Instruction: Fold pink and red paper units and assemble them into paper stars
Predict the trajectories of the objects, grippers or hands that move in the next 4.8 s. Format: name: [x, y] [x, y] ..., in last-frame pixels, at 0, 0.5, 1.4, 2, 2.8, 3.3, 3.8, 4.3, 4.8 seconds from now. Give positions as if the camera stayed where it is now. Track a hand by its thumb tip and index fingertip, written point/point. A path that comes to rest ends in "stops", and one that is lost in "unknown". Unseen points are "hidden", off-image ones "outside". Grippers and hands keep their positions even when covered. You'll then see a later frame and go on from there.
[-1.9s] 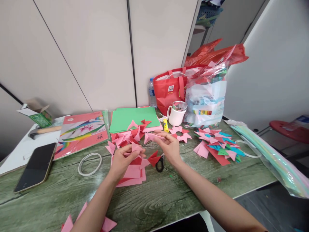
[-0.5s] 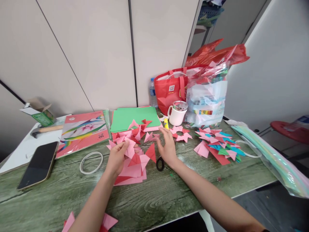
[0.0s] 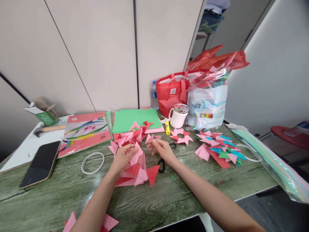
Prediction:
pink and red partly assembled paper star: [139, 168] [140, 165] [136, 163] [136, 160] [139, 158] [138, 153] stops
folded red paper unit: hidden hidden [145, 134] [142, 145] [152, 141] [151, 151] [152, 149] [151, 145] [152, 145]
left hand: [141, 148]/[141, 148] [145, 154]/[145, 160] [141, 148]/[142, 153] [138, 147]/[140, 148] [143, 152]/[144, 156] [142, 154]/[145, 152] [143, 155]/[145, 153] [144, 156]/[146, 156] [144, 155]/[145, 157]
right hand: [151, 142]/[147, 144] [147, 148]/[149, 149] [148, 137]/[142, 136] [147, 149]/[143, 146] [151, 143]/[153, 141] [151, 151]/[151, 150] [151, 151]/[151, 148] [150, 147]/[150, 143] [150, 147]/[151, 145]

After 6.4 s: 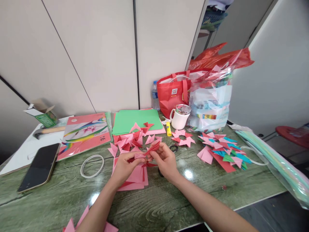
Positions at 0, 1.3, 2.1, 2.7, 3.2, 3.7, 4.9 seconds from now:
pink and red partly assembled paper star: [139, 159] [140, 161] [143, 171] [144, 171] [139, 171] [139, 167] [141, 164]
folded pink paper unit: [151, 154] [151, 154] [151, 154] [151, 154] [151, 154] [152, 152] [156, 143]
folded red paper unit: [154, 148] [151, 151] [148, 151] [149, 150] [142, 148] [138, 148] [138, 148]
left hand: [145, 159]/[147, 159] [145, 158]/[146, 161] [149, 160]/[147, 163] [150, 160]/[148, 162] [143, 152]/[143, 158] [140, 151]/[141, 151] [141, 154]/[144, 152]
right hand: [152, 151]/[152, 148] [150, 155]/[150, 153] [149, 153]/[151, 153] [149, 152]/[151, 153] [154, 145]/[150, 144] [152, 157]/[149, 148] [155, 146]/[153, 139]

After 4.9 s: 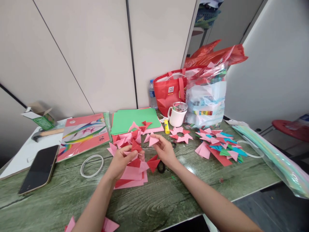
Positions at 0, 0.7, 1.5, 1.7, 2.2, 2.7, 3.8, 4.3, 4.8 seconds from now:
pink and red partly assembled paper star: [140, 161] [139, 156] [138, 154] [138, 153] [138, 154] [138, 154] [137, 154] [136, 155] [137, 165]
folded pink paper unit: [153, 140] [152, 146] [151, 151] [150, 153] [150, 155] [150, 151] [150, 150] [148, 149] [146, 148]
left hand: [139, 151]/[142, 150] [140, 153]/[140, 152] [141, 154]/[140, 153] [140, 154]/[140, 152] [140, 154]/[140, 151] [140, 155]/[140, 153] [140, 155]/[140, 153] [140, 153]/[140, 156] [143, 153]/[143, 160]
right hand: [153, 144]/[150, 136] [151, 148]/[148, 147] [149, 153]/[144, 152] [149, 153]/[144, 151] [149, 154]/[143, 152] [148, 152]/[144, 152] [148, 152]/[145, 152] [147, 152]/[144, 151] [144, 153]/[142, 155]

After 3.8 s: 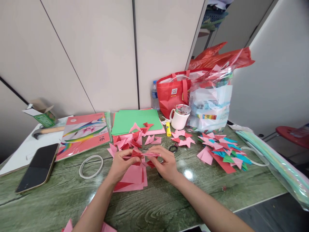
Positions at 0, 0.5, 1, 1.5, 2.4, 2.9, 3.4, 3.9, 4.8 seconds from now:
pink and red partly assembled paper star: [138, 157] [137, 158] [138, 168] [138, 171] [139, 170] [140, 171] stops
folded pink paper unit: [152, 155] [151, 153] [149, 152] [148, 152] [147, 152] [148, 153] [148, 154] [148, 153] [142, 154]
left hand: [141, 158]/[141, 156] [141, 156]/[140, 159] [144, 156]/[144, 164] [143, 155]/[146, 158] [143, 157]/[145, 161] [143, 158]/[143, 162] [145, 157]/[142, 162] [145, 157]/[145, 162] [142, 159]/[140, 163]
right hand: [150, 156]/[146, 156] [149, 155]/[145, 155] [145, 156]/[143, 158] [146, 153]/[155, 158] [143, 153]/[151, 159] [145, 152]/[149, 159] [144, 152]/[148, 160] [144, 153]/[147, 158] [153, 144]/[151, 145]

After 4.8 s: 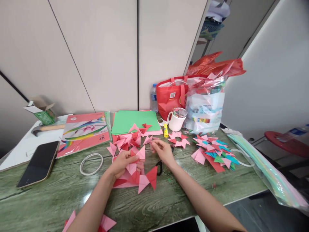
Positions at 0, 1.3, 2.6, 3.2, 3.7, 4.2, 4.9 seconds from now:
pink and red partly assembled paper star: [139, 170] [140, 167] [142, 158] [138, 154] stops
folded pink paper unit: [141, 153] [140, 152] [137, 148] [137, 151] stops
folded red paper unit: hidden [147, 147] [159, 143] [152, 153] [151, 155] stops
left hand: [141, 158]/[139, 161] [138, 155]/[139, 157] [139, 152]/[139, 147] [140, 156]/[141, 153] stops
right hand: [151, 144]/[149, 145] [146, 153]/[146, 146] [160, 145]/[162, 141] [152, 156]/[152, 153] [151, 157]/[151, 155] stops

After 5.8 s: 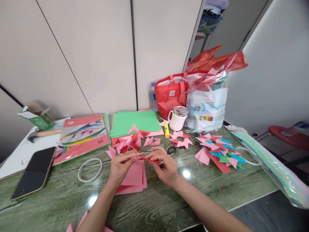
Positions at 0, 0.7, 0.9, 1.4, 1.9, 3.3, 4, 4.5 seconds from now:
pink and red partly assembled paper star: [138, 158] [137, 158] [138, 158] [137, 158] [137, 158] [140, 160] [143, 166] [144, 173]
folded red paper unit: [151, 160] [152, 159] [152, 159] [152, 159] [151, 159] [151, 155] [148, 150] [148, 155]
left hand: [139, 158]/[141, 154] [139, 158]/[141, 156] [139, 158]/[141, 155] [139, 159]/[141, 156] [140, 158]/[141, 156] [140, 158]/[141, 158] [143, 159]/[143, 164] [144, 161]/[144, 161]
right hand: [151, 161]/[150, 162] [152, 160]/[151, 160] [152, 160]/[151, 161] [152, 161]/[151, 161] [152, 160]/[151, 160] [151, 158]/[150, 154] [144, 155]/[146, 152] [147, 154]/[153, 157]

